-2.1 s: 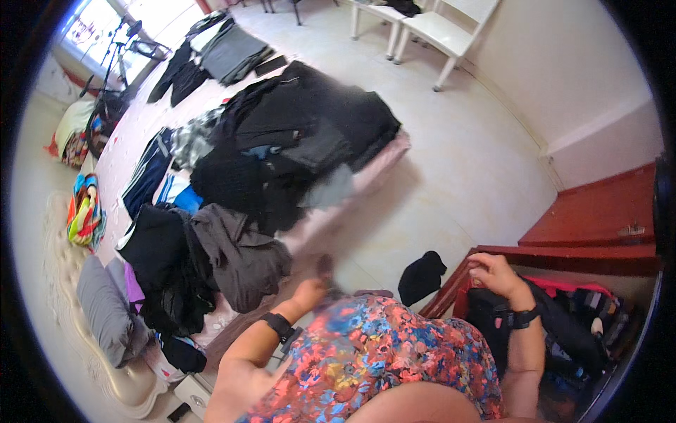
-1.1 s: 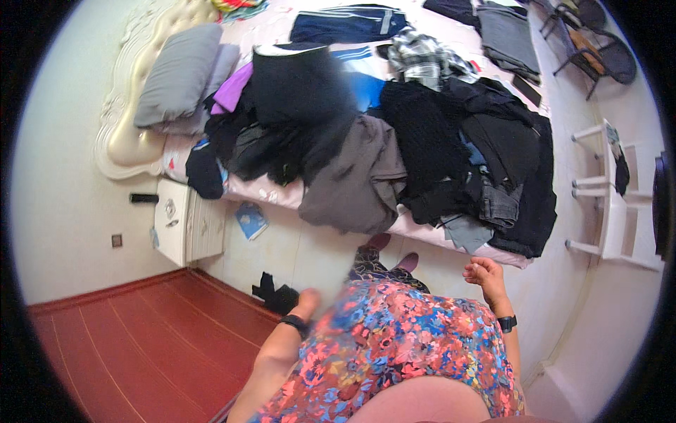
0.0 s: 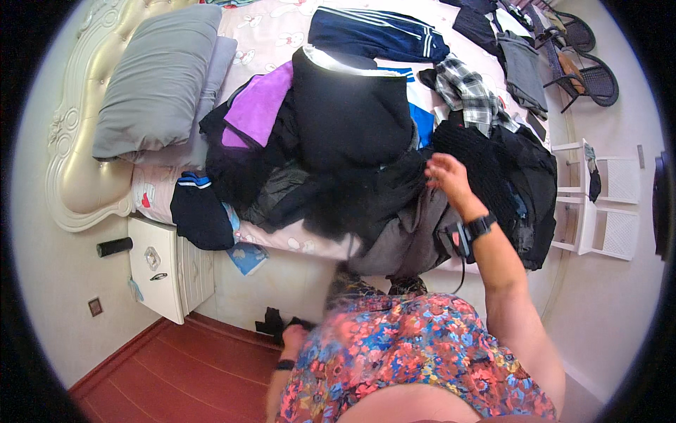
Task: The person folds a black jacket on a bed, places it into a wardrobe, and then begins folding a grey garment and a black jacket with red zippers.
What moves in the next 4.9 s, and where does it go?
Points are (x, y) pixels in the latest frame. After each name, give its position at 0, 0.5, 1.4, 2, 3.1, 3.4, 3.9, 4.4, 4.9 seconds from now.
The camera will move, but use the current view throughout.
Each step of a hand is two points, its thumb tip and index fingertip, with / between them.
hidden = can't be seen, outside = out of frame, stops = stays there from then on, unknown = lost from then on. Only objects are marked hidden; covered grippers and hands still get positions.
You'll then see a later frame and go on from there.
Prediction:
black fleece-lined jacket with grey collar: (351, 111) (351, 110) (341, 146) (312, 163) (330, 160) (421, 174) (443, 198) (448, 196) (431, 196)
left hand: (305, 330)/(304, 327) (312, 340)/(310, 340) (297, 233)/(294, 210) (218, 210)/(249, 204) (209, 187)/(224, 176) (226, 156)/(254, 143) (313, 204)/(315, 189) (367, 259)/(371, 241) (349, 280)/(355, 271)
right hand: (431, 168)/(431, 157) (401, 120)/(406, 104) (321, 231)/(307, 223) (361, 218)/(360, 211) (424, 146)/(428, 142) (525, 194)/(532, 178) (507, 260)/(514, 259) (502, 248)/(510, 241) (506, 226)/(506, 228)

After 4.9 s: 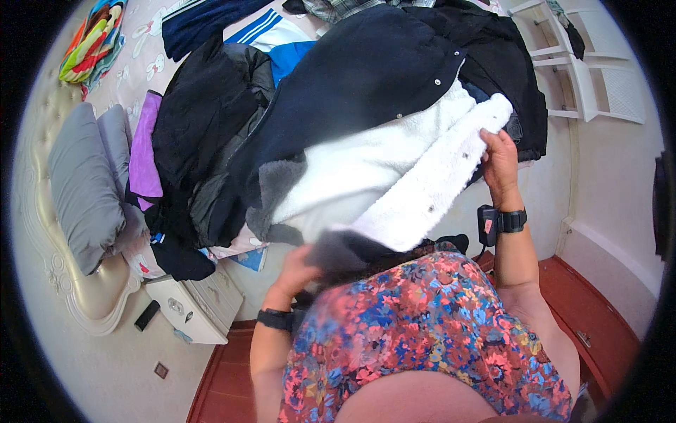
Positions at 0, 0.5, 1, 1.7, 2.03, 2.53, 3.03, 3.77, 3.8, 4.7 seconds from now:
black fleece-lined jacket with grey collar: (359, 137) (359, 130) (356, 137) (365, 138) (379, 133) (419, 126) (446, 120) (431, 126) (431, 126) (424, 156)
left hand: (320, 268)/(323, 254) (271, 197)/(244, 181) (279, 250)/(279, 246) (268, 251)/(270, 248) (298, 178)/(307, 172) (440, 66)/(449, 52) (446, 80)/(440, 71) (466, 102)/(466, 105) (466, 103)/(466, 106) (461, 116)/(473, 116)
right hand: (482, 129)/(484, 131) (454, 86)/(454, 81) (468, 67)/(476, 75) (487, 94)/(488, 86) (473, 97)/(485, 82) (494, 130)/(496, 116) (501, 170)/(504, 150) (479, 122)/(482, 117) (478, 124)/(481, 119) (472, 128)/(477, 121)

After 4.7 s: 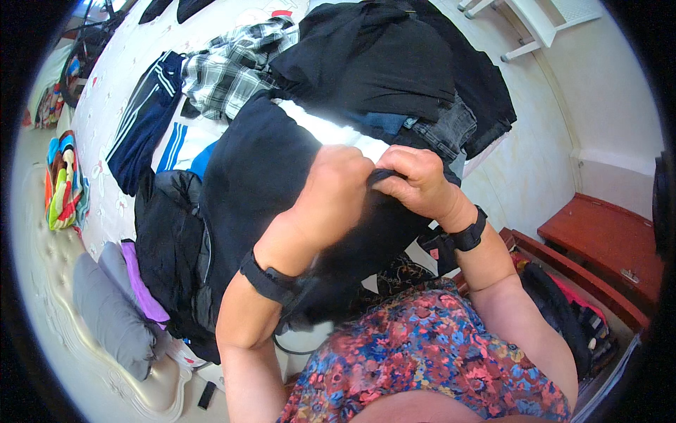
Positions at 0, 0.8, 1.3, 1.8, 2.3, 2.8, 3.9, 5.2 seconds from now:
black fleece-lined jacket with grey collar: (327, 252) (300, 224) (317, 210) (327, 198) (316, 212) (320, 204) (324, 193) (326, 196)
left hand: (357, 181)/(370, 174) (236, 319)/(237, 313) (336, 292)/(305, 289) (351, 322)/(343, 315) (347, 321)/(339, 315) (322, 296)/(337, 284) (336, 265)/(340, 259) (352, 275)/(350, 263)
right hand: (378, 184)/(380, 173) (397, 124)/(394, 106) (397, 117)/(392, 107) (410, 91)/(406, 83) (371, 155)/(351, 155) (377, 290)/(360, 296) (356, 261)/(344, 262) (369, 260)/(349, 261)

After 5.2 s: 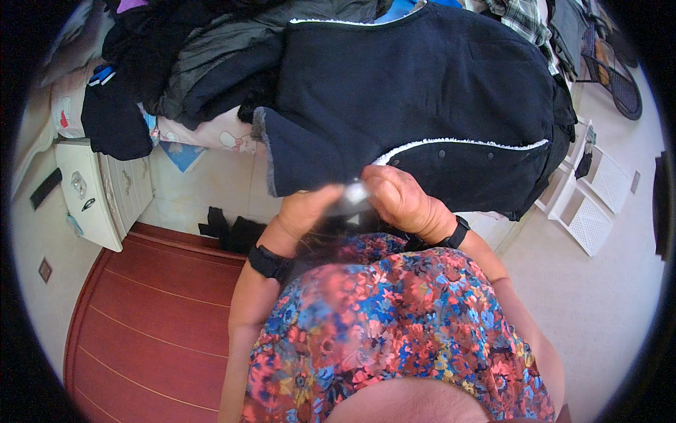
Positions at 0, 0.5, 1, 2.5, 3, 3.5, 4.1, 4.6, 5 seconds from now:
black fleece-lined jacket with grey collar: (407, 116) (408, 117) (404, 114) (400, 116) (400, 119) (398, 116) (392, 124) stops
left hand: (332, 194)/(342, 183) (334, 201)/(348, 191) (333, 196)/(343, 196) (327, 208)/(335, 197) (336, 209)/(341, 196) (327, 201)/(339, 196) (334, 215)/(351, 207) (335, 214)/(343, 202) (337, 223)/(341, 207)
right hand: (376, 199)/(364, 182) (372, 198)/(366, 184) (370, 188)/(372, 184) (373, 204)/(367, 190) (374, 199)/(376, 193) (375, 208)/(372, 197) (378, 222)/(372, 211) stops

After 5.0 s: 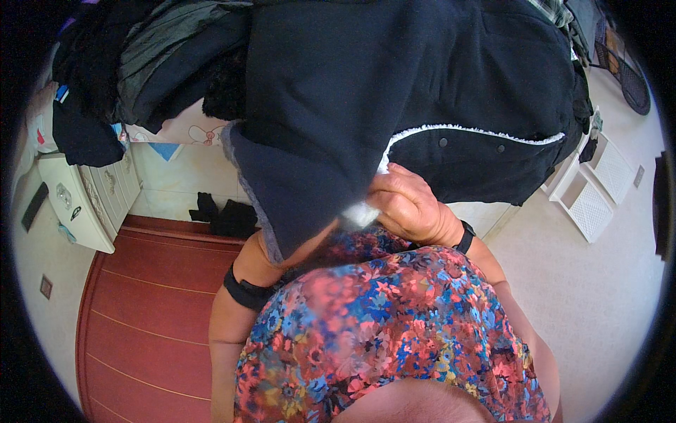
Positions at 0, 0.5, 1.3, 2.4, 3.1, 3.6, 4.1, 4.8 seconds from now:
black fleece-lined jacket with grey collar: (391, 106) (389, 106) (385, 106) (421, 97) (445, 99) (444, 93) (443, 87) (513, 110)
left hand: (331, 218)/(335, 200) (338, 214)/(338, 196) (328, 223)/(340, 209) (282, 165)/(278, 146) (274, 160)/(265, 152) (269, 154)/(265, 145) (256, 170)/(253, 152) (271, 93)/(261, 68)
right hand: (377, 211)/(374, 201) (376, 208)/(369, 199) (376, 203)/(371, 195) (393, 166)/(394, 140) (543, 135)/(554, 126) (537, 135)/(543, 124) (529, 134)/(542, 125) (603, 162)/(608, 158)

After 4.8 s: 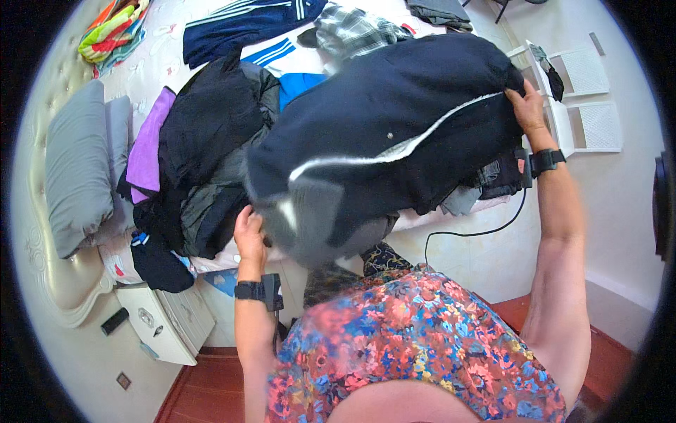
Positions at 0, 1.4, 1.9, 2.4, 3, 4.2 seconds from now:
left hand: (260, 218)/(253, 208) (276, 191)/(270, 182) (281, 173)/(280, 166) (313, 166)/(311, 155) (310, 160)/(296, 152) (278, 199)/(257, 174)
right hand: (507, 88)/(511, 78) (427, 160)/(427, 153) (320, 160)/(315, 155) (334, 162)/(329, 155) (325, 191)/(327, 185) (484, 181)/(485, 178)

